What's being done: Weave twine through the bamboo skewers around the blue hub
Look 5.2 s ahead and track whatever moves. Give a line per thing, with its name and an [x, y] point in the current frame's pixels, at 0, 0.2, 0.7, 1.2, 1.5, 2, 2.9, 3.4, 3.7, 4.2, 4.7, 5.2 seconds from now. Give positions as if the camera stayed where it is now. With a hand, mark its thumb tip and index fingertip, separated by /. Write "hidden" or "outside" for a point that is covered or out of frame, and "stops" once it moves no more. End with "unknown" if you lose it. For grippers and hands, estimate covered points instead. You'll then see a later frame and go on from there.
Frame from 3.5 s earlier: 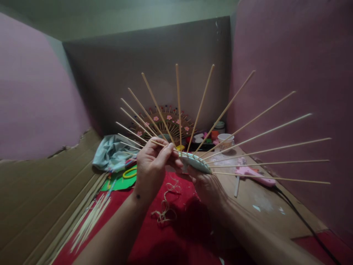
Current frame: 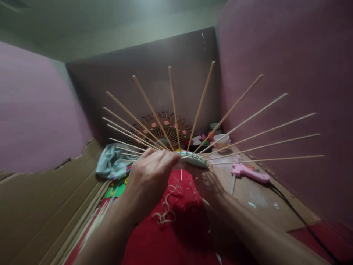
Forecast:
blue semicircular hub with radiating bamboo skewers: [190, 160] [191, 160] [189, 162] [188, 164] [189, 164] [189, 164] [188, 167] [187, 167] [188, 167] [189, 167] stops
single bamboo skewer: [145, 149] [145, 150] [141, 150] [141, 153] [139, 153] [139, 153] [141, 155] [140, 158] [140, 157] [142, 157] [143, 157] [139, 156]
left hand: [176, 163]/[181, 161] [173, 162]/[178, 161] [168, 165]/[175, 166] [167, 168]/[175, 169] [169, 168]/[174, 168] [173, 167]/[176, 169] [169, 171]/[175, 171] [171, 172]/[176, 173] [175, 174]/[178, 174] [177, 172]/[180, 171] [177, 176]/[181, 173] [178, 177]/[181, 173]

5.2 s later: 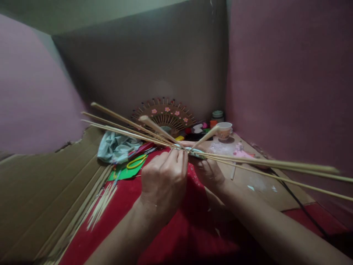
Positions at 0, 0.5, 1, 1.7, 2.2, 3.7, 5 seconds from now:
blue semicircular hub with radiating bamboo skewers: [193, 152] [191, 147] [190, 151] [187, 146] [187, 150] [188, 150] [191, 152]
single bamboo skewer: [141, 138] [145, 137] [145, 140] [132, 144] [134, 153] [136, 136] [138, 137]
left hand: [181, 160]/[184, 156] [170, 154]/[175, 153] [178, 159]/[182, 156] [161, 153]/[168, 156] [172, 149]/[175, 148] [168, 143]/[173, 144] [167, 153]/[173, 156]
right hand: [186, 154]/[182, 146] [185, 151]/[184, 136] [184, 153]/[182, 139] [189, 146]/[187, 134] [186, 153]/[186, 145] [192, 150]/[192, 143] [189, 156]/[188, 148]

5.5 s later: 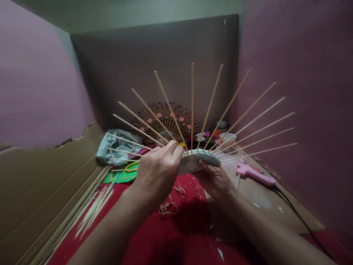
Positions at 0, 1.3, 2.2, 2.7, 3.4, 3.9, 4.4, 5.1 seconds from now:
single bamboo skewer: [143, 146] [144, 149] [144, 164] [143, 168] stops
left hand: [176, 157]/[179, 160] [174, 159]/[181, 162] [176, 166]/[181, 162] [177, 170]/[183, 165] [177, 170]/[181, 166] [175, 169]/[182, 165] [176, 171]/[183, 167] [175, 170]/[180, 169]
right hand: [199, 162]/[199, 155] [199, 160]/[199, 153] [195, 165]/[193, 156] [196, 168]/[193, 160] [197, 165]/[196, 157] [200, 163]/[199, 154] [198, 163]/[197, 157] [199, 163]/[199, 155]

